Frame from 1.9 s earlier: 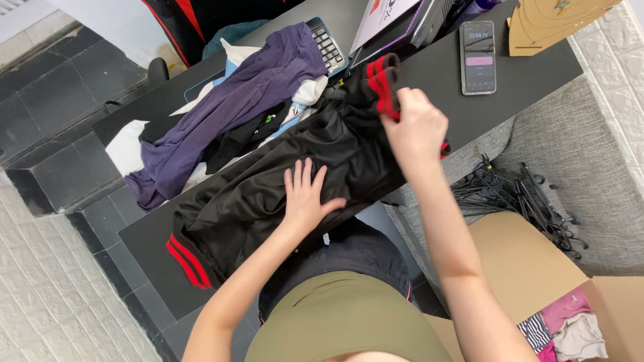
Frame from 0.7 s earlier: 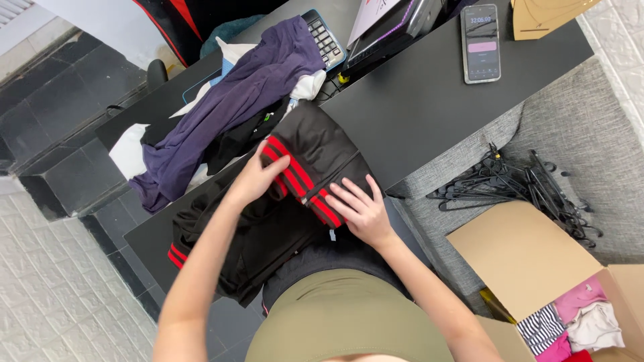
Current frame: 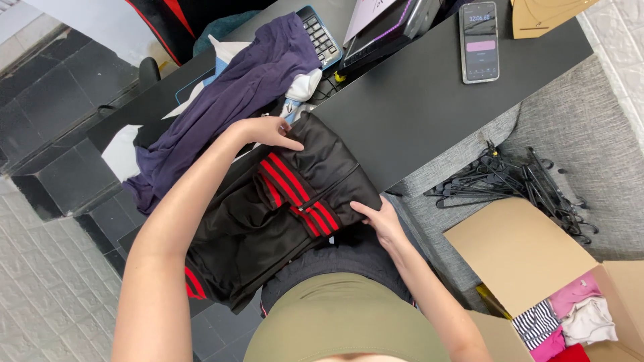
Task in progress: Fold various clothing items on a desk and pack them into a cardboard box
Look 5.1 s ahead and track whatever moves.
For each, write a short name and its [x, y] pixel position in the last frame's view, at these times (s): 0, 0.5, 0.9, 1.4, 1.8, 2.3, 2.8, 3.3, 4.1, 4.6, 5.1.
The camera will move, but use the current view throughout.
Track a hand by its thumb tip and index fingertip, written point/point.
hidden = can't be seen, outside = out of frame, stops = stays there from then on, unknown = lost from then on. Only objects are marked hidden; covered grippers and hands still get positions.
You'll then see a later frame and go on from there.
black zip jacket with red-striped trim: [277, 209] [308, 156] [305, 163] [307, 171] [308, 186] [317, 157] [340, 153] [338, 146] [372, 200] [447, 352] outside
left hand: [302, 147]/[288, 130] [302, 109]/[300, 78] [243, 140]/[262, 133] [260, 141]/[252, 130] [283, 169]/[274, 143] [272, 172]/[269, 150] [279, 162]/[289, 165] [333, 165]/[327, 130] [353, 193]/[333, 176] [450, 345]/[442, 298] outside
right hand: [347, 203]/[362, 195] [381, 143]/[396, 125] [333, 205]/[335, 208] [360, 185]/[375, 171] [345, 189]/[352, 170] [367, 180]/[365, 166] [383, 179]/[373, 171] [336, 157]/[349, 121] [400, 212]/[413, 204] outside outside

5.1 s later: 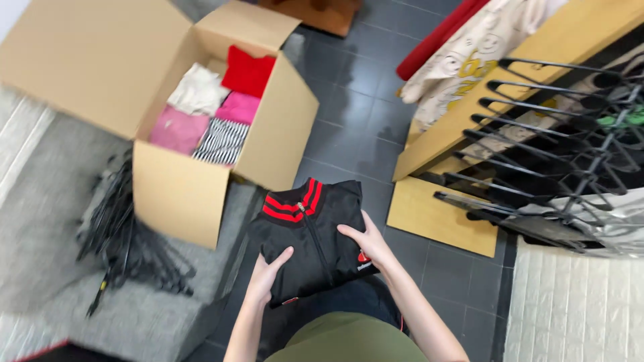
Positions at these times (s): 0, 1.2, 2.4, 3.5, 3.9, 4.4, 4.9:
black zip jacket with red-striped trim: [314, 241] [255, 40] [198, 36] [203, 52] [214, 64] stops
left hand: [290, 251]/[280, 237] [250, 52]/[234, 66] [209, 50]/[201, 57] [250, 68]/[230, 72] [264, 83]/[239, 77] stops
right hand: [339, 228]/[345, 212] [270, 32]/[276, 22] [208, 26]/[204, 15] [218, 60]/[199, 66] [226, 71]/[209, 75] [227, 74]/[212, 78] [233, 67]/[221, 61]

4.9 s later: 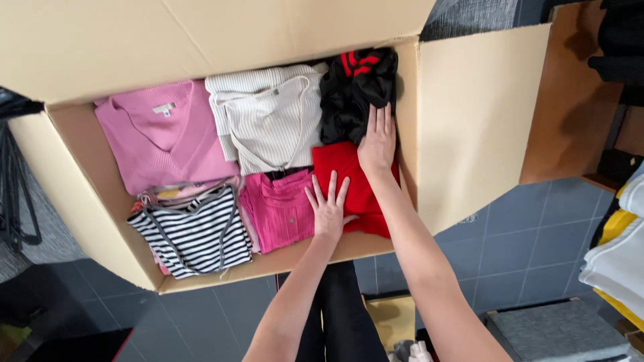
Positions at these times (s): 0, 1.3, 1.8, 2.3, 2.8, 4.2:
left hand: [356, 220]/[349, 178] [283, 256]/[292, 231] outside outside outside outside
right hand: [370, 137]/[373, 107] [355, 249]/[358, 231] [255, 358]/[257, 327] outside outside outside

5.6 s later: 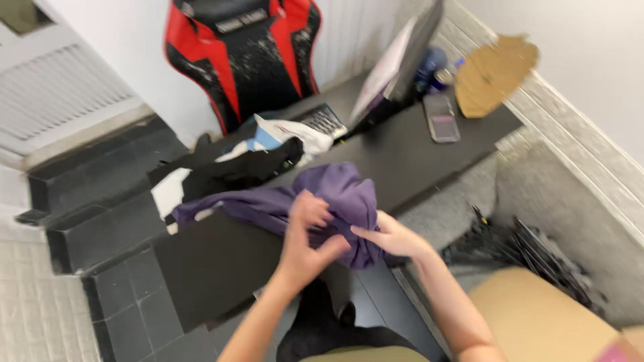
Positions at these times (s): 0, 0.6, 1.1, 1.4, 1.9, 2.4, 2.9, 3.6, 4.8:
purple long-sleeve top: [322, 206] [436, 270] [417, 256] [345, 243] [379, 141] [319, 157] [302, 198] [310, 200] [296, 210]
left hand: [348, 246]/[321, 200] [401, 236]/[401, 209] [374, 200]/[359, 199] [272, 188]/[283, 164] unknown
right hand: [355, 230]/[344, 220] [511, 285]/[510, 258] [501, 261]/[530, 245] [411, 267]/[414, 260] [583, 146]/[603, 136] [346, 279]/[326, 251] [269, 292]/[261, 273] [357, 170]/[360, 152] [352, 182]/[356, 160]

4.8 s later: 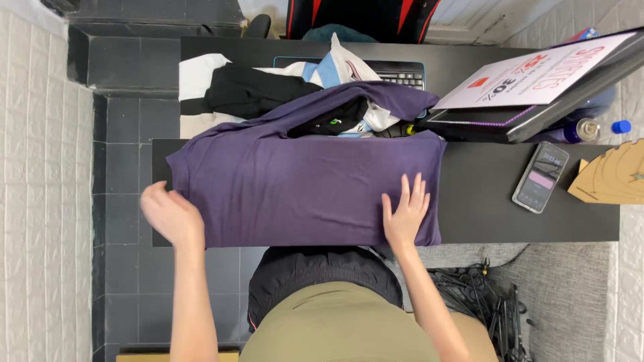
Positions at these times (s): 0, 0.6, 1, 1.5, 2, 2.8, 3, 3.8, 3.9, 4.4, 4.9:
purple long-sleeve top: [307, 189] [306, 193] [311, 191] [311, 194] [307, 204] [305, 217] [307, 222] [316, 199] [314, 195] [314, 190] [305, 193]
left hand: [170, 190]/[163, 182] [212, 172]/[194, 156] [191, 221]/[176, 230] [183, 244]/[175, 260] [186, 261]/[188, 256] [238, 324]/[239, 313] [229, 320]/[235, 314] [203, 195]/[200, 198] [204, 187]/[199, 183] [222, 262]/[205, 256] [248, 261]/[249, 258]
right hand: [383, 195]/[404, 176] [418, 160]/[430, 145] [416, 217]/[428, 217] [437, 236]/[454, 234] [432, 253]/[431, 252] [439, 284]/[453, 273] [448, 284]/[447, 275] [460, 224]/[452, 210] [453, 218]/[447, 206] [371, 233]/[383, 215] [349, 232]/[353, 223]

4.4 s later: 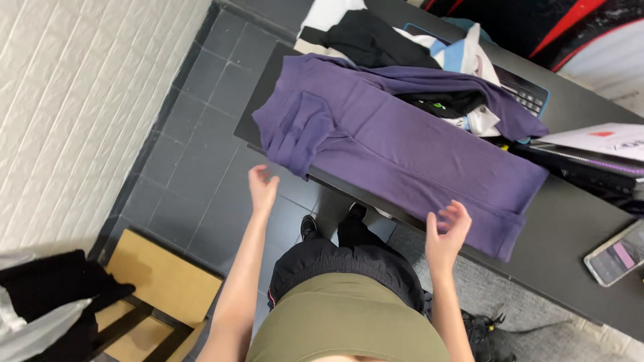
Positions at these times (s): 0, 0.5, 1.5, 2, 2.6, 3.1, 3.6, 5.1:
purple long-sleeve top: [397, 151] [388, 150] [387, 149] [393, 151] [396, 149] [396, 147] [395, 145] [401, 133]
left hand: [276, 180]/[264, 167] [311, 182]/[307, 185] [310, 109]/[314, 119] [291, 125]/[294, 118] [266, 120]/[274, 126] [288, 148]/[307, 138] [288, 166]/[294, 153] [381, 40]/[368, 45]
right hand: [432, 215]/[454, 203] [418, 201]/[426, 194] [491, 234]/[493, 214] [507, 240]/[512, 225] [534, 242]/[550, 231] [465, 238]/[470, 222] [463, 250]/[468, 239] [429, 107]/[434, 99]

